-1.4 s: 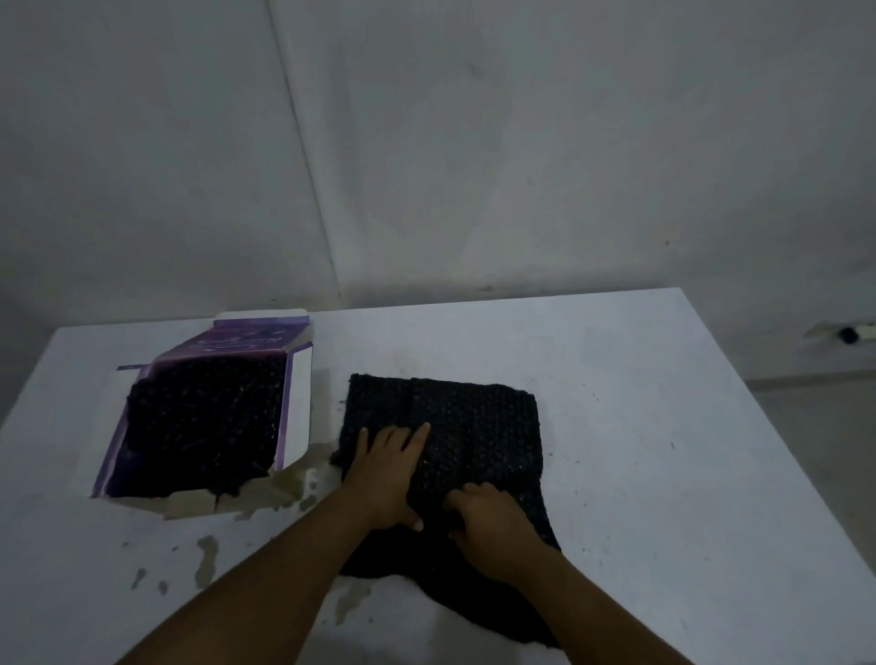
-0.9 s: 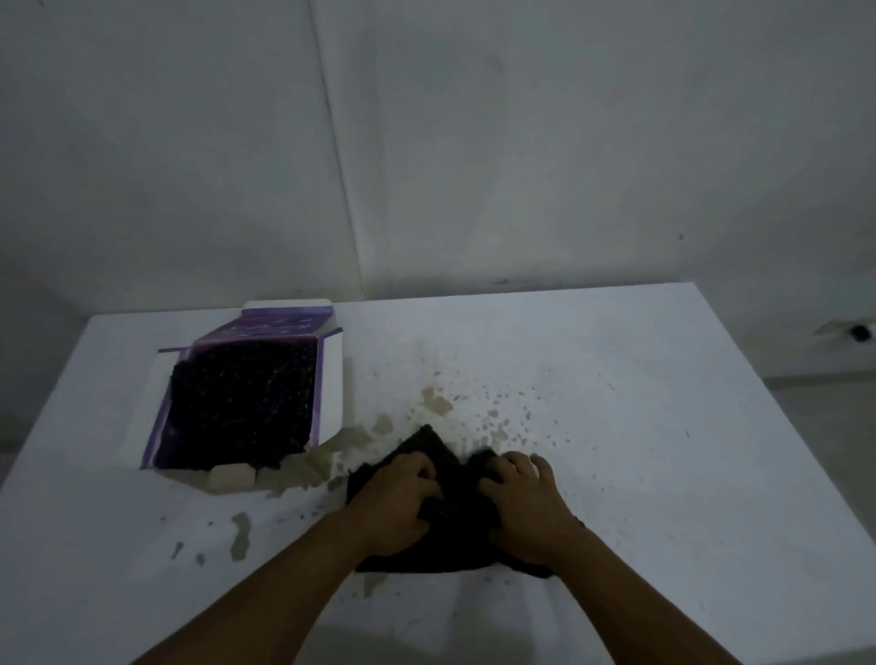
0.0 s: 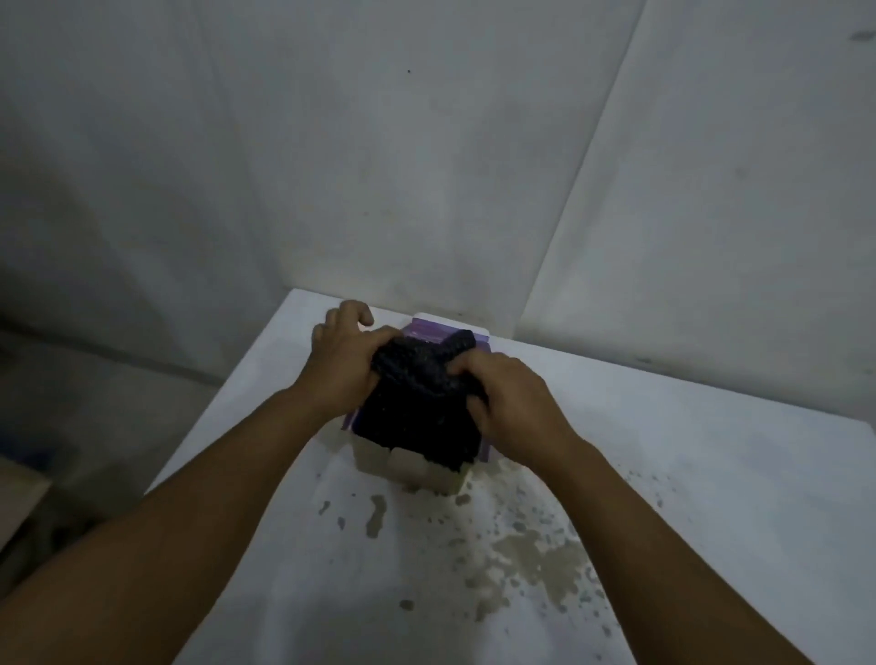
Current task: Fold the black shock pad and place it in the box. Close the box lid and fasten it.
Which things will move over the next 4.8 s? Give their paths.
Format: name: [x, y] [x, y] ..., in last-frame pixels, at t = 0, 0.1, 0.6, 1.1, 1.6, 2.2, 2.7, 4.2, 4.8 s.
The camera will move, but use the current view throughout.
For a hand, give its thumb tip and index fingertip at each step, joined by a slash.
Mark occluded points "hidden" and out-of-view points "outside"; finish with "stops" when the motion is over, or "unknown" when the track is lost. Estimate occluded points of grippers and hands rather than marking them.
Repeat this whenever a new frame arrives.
black bubble-wrap shock pad: [424, 380] [416, 386] [425, 397] [424, 396] [433, 399] [422, 397] [422, 397] hidden hidden
left hand: [378, 357]/[403, 338] [375, 376]/[410, 344] [405, 401]/[419, 390] [390, 383]/[402, 344] [424, 412]/[419, 382] [356, 374]/[332, 354] [381, 375]/[372, 356] [373, 435]/[375, 411] [377, 434]/[373, 419]
right hand: [475, 399]/[453, 369] [459, 413]/[438, 399] [407, 451]/[378, 426] [442, 443]/[436, 435] [447, 474]/[451, 475] [516, 411]/[524, 389] [469, 372]/[504, 366] [473, 456]/[468, 434] [454, 484]/[462, 445]

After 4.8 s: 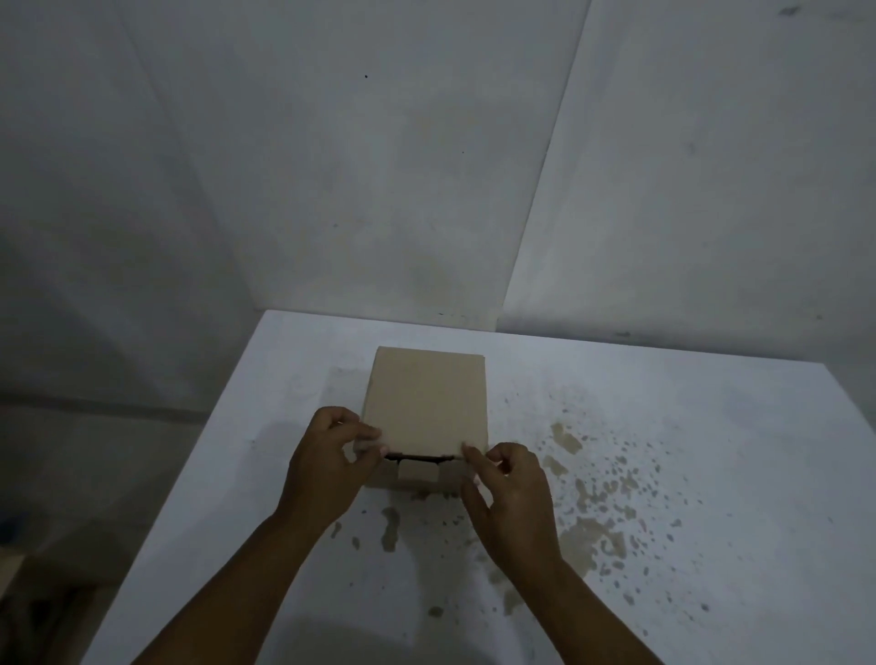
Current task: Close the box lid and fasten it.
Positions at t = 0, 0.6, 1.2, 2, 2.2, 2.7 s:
right hand: [467, 485]/[469, 445] [433, 474]/[436, 469] [426, 476]/[432, 469] [424, 471]/[431, 457] [422, 473]/[430, 460] [428, 451]/[432, 451]

